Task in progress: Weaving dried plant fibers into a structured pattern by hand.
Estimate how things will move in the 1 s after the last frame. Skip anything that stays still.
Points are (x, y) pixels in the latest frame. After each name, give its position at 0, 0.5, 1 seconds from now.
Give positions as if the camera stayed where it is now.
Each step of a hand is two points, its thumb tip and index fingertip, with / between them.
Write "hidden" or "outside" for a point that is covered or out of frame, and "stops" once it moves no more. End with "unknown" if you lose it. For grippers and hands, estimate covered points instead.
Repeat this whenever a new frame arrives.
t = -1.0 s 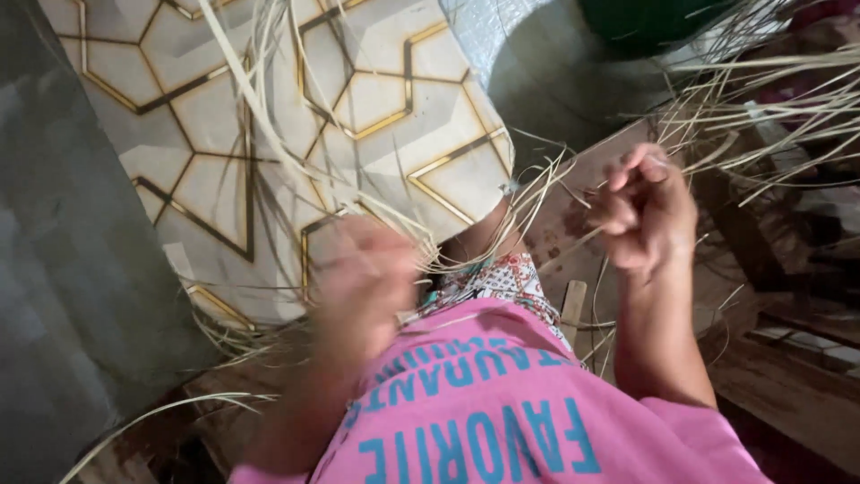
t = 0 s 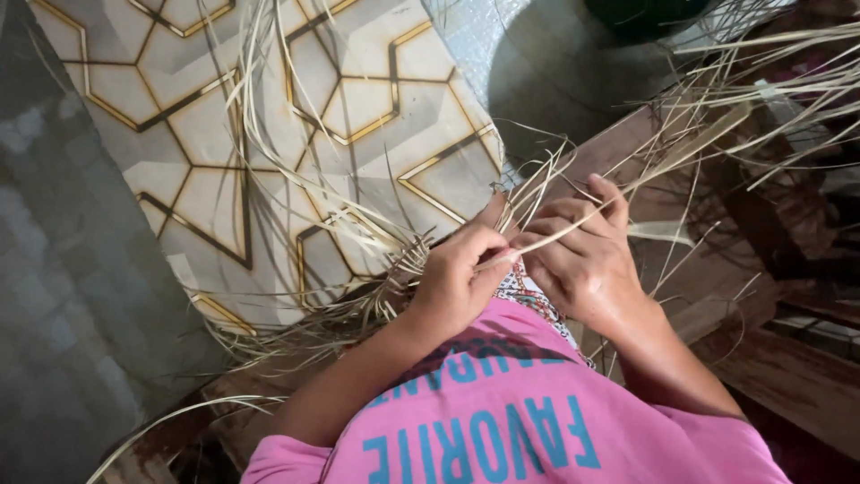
long dried fiber strand: (591, 215) (526, 211) (521, 234)
left hand: (513, 256)/(508, 258) (472, 259)/(473, 274) (486, 271)/(483, 289)
right hand: (518, 248)/(514, 237) (694, 162)/(678, 161) (582, 186)/(566, 180)

